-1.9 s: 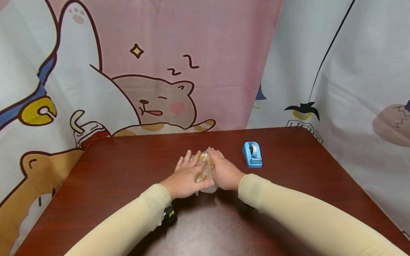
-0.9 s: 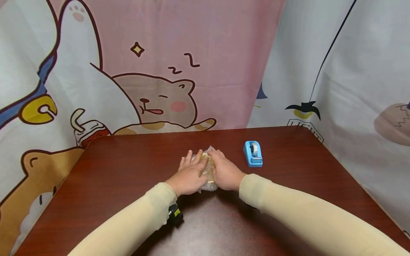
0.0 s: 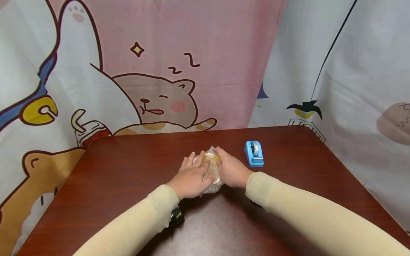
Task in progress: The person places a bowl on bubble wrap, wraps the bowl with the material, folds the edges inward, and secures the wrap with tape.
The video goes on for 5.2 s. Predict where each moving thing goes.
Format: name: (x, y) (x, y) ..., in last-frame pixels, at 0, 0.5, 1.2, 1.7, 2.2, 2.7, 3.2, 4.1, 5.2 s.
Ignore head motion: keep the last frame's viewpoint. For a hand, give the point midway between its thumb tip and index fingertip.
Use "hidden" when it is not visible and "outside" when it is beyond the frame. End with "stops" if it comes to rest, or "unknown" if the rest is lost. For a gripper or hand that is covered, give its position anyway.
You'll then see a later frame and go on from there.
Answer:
right hand: (220, 156) (254, 144) (263, 158) (263, 157) (264, 156) (263, 156) (263, 155) (264, 155) (262, 158)

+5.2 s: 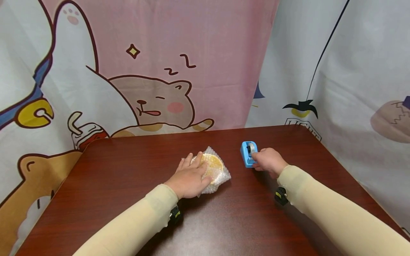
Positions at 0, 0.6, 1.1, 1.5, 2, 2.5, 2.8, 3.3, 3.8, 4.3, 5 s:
right hand: (259, 158) (258, 162) (258, 165) (259, 166) (258, 165) (258, 165) stops

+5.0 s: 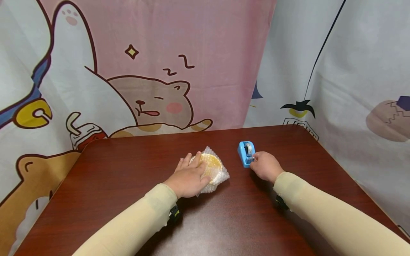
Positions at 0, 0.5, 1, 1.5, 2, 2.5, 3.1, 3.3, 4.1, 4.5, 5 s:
strip of clear tape: hidden hidden hidden hidden hidden hidden (258, 162) (257, 162) (252, 157) (237, 158) (216, 162)
right hand: (258, 167) (257, 167) (259, 169) (261, 169) (261, 169) (263, 169) (265, 170) (264, 169) (257, 165) (246, 166) (226, 170)

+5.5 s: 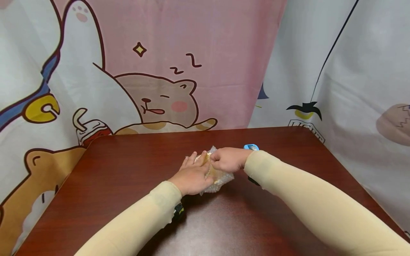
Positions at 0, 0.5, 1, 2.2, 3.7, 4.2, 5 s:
right hand: (221, 167) (218, 167) (215, 167) (216, 166) (218, 151) (218, 151) unknown

